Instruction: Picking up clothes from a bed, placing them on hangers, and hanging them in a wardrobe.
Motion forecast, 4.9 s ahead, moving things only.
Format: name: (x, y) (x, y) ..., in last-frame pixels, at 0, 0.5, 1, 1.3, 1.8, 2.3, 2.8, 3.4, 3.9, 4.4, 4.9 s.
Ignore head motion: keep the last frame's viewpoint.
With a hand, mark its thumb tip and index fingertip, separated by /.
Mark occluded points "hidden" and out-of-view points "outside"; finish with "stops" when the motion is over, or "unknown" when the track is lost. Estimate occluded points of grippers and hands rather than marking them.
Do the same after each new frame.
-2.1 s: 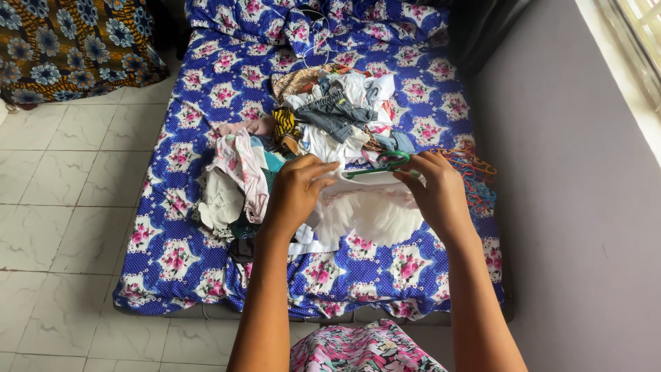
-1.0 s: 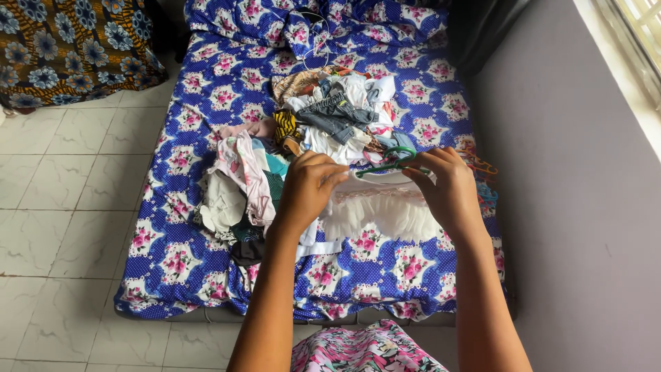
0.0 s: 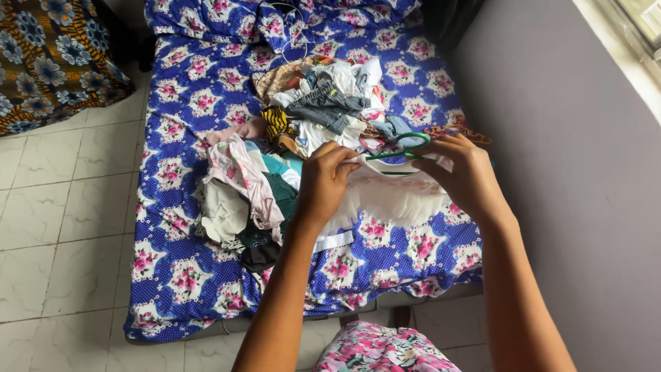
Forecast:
white frilly tulle dress: (388, 194) (386, 199) (402, 186) (419, 188) (451, 193) (451, 208) (408, 210) (329, 273) (264, 322) (237, 347) (230, 358)
green plastic hanger: (405, 153) (400, 151) (413, 140) (432, 138) (452, 142) (438, 163) (387, 178) (300, 236) (229, 292) (198, 306) (188, 336)
left hand: (355, 165)/(353, 156) (359, 166)/(356, 156) (362, 179)/(359, 153) (354, 177)/(352, 166) (382, 176)/(395, 150) (404, 180)/(404, 174) (361, 203)/(357, 200) (276, 270)/(269, 268) (214, 329)/(203, 325) (182, 364)/(165, 351) outside
right hand: (414, 165)/(415, 151) (411, 161)/(411, 150) (428, 144)/(427, 134) (452, 142)/(452, 131) (470, 147)/(467, 135) (460, 173)/(452, 155) (430, 185)/(417, 158) (342, 224)/(326, 212) (260, 270)/(246, 263) (220, 286)/(205, 284) (206, 319)/(186, 323)

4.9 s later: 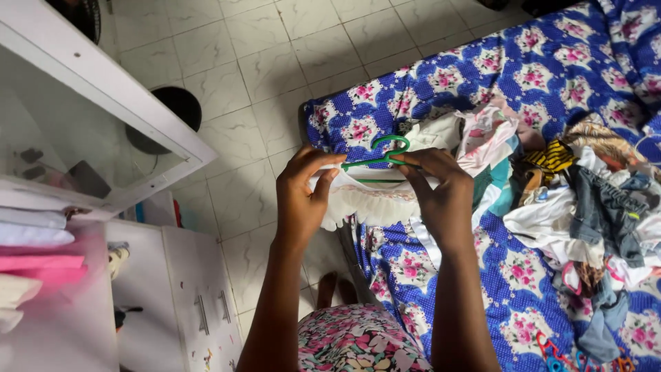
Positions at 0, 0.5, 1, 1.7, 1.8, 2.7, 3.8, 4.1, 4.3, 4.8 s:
white frilly tulle dress: (374, 198) (350, 210) (316, 207) (254, 228) (242, 230) (205, 250) (111, 357) outside outside outside
green plastic hanger: (386, 159) (353, 166) (313, 169) (229, 184) (216, 185) (166, 222) (23, 348) outside outside outside
left hand: (337, 169)/(343, 154) (307, 195)/(315, 170) (265, 193)/(263, 176) (180, 226)/(168, 204) (164, 226)/(154, 208) (103, 265)/(90, 253) outside outside outside outside
right hand: (401, 168)/(398, 154) (371, 171)/(365, 158) (328, 177)/(318, 163) (237, 189)/(223, 179) (223, 192)/(209, 182) (148, 223)/(161, 220) outside outside outside outside

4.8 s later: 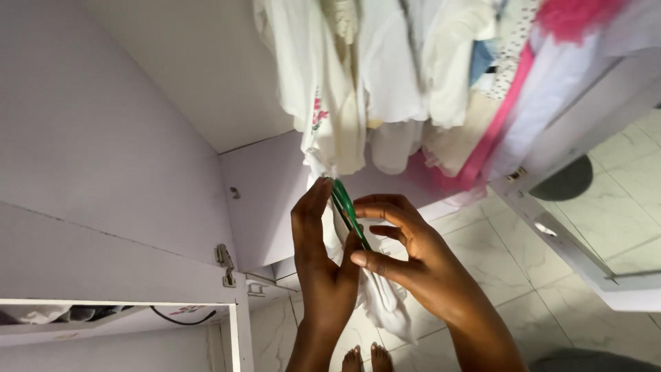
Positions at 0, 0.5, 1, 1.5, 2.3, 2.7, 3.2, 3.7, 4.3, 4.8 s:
white frilly tulle dress: (372, 284) (339, 299) (306, 266) (266, 187) (273, 156) (376, 104) stops
green plastic hanger: (347, 210) (305, 214) (254, 134) (251, 84) outside outside hidden hidden hidden hidden
left hand: (353, 235)/(326, 183) (311, 235)/(289, 201) (257, 189)/(220, 154) (207, 65)/(216, 47) (214, 49)/(191, 10) (260, 47)/outside (232, 75)/(240, 36) (188, 165)/(224, 106) (280, 218)/(318, 173) (329, 226)/(362, 189)
right hand: (358, 258)/(355, 212) (310, 268)/(303, 224) (272, 229)/(252, 173) (235, 94)/(227, 77) (223, 82)/(218, 23) (212, 127)/(195, 80) (219, 123)/(227, 68) (248, 156)/(229, 106) (382, 197)/(345, 168) (430, 218)/(388, 187)

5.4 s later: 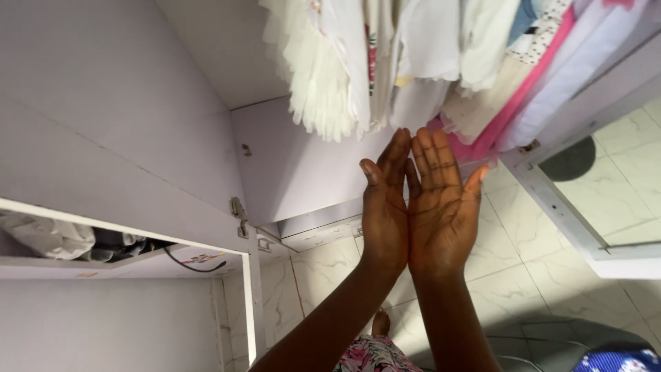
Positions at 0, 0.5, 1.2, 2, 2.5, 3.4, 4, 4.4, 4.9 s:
left hand: (362, 164)/(403, 134) (465, 176)/(507, 150) outside outside outside outside outside outside outside
right hand: (489, 175)/(436, 133) (632, 208)/(553, 153) outside outside outside outside outside outside outside

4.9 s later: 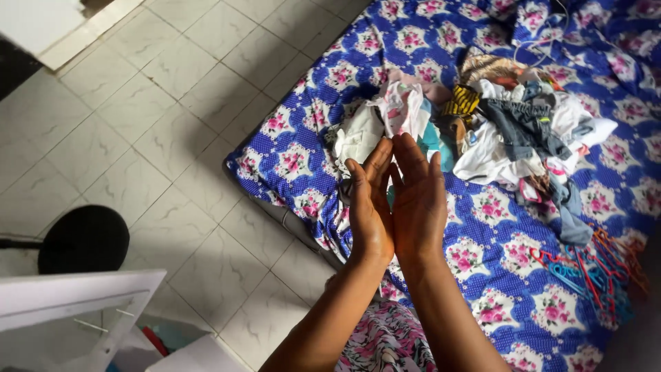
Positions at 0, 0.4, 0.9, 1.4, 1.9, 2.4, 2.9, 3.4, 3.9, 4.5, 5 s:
pale pink patterned garment: (403, 109) (403, 109) (403, 109) (403, 109) (403, 109) (403, 109) (403, 109) (415, 113) (426, 112) (502, 109) (462, 123)
left hand: (347, 164)/(387, 141) (359, 173)/(397, 162) (402, 178)/(435, 173) (475, 202)/(493, 197) (460, 191)/(479, 192) (397, 169)/(418, 178) (384, 148)/(389, 156) (402, 136)/(403, 138) (427, 115)/(433, 124) (498, 116)/(499, 114) (417, 141)/(414, 136)
right hand: (439, 158)/(403, 136) (435, 183)/(407, 161) (465, 195)/(436, 173) (525, 216)/(489, 195) (510, 209)/(480, 191) (437, 191)/(426, 180) (392, 160)/(391, 154) (410, 145)/(418, 130) (429, 133)/(439, 123) (504, 120)/(517, 110) (439, 137)/(449, 126)

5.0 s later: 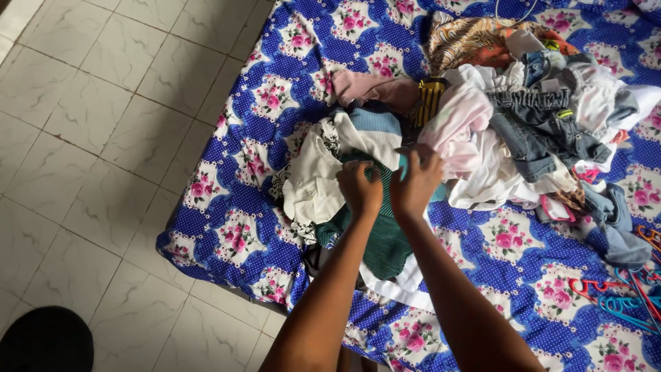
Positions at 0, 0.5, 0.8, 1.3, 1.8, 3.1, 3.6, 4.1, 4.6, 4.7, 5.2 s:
small cream-white garment: (313, 181) (314, 173) (316, 173) (326, 174) (403, 261) outside outside outside outside outside (621, 298)
left hand: (375, 171)/(369, 164) (337, 198)/(334, 195) (335, 208)/(328, 191) (346, 210)/(342, 187) (382, 263)/(371, 230) (574, 368)/(582, 345) outside outside outside/(651, 369) outside/(645, 355) (637, 306)/(627, 289)
right hand: (403, 169)/(412, 151) (346, 201)/(339, 188) (343, 207)/(336, 191) (359, 200)/(369, 185) (415, 221)/(412, 213) outside outside outside outside outside outside

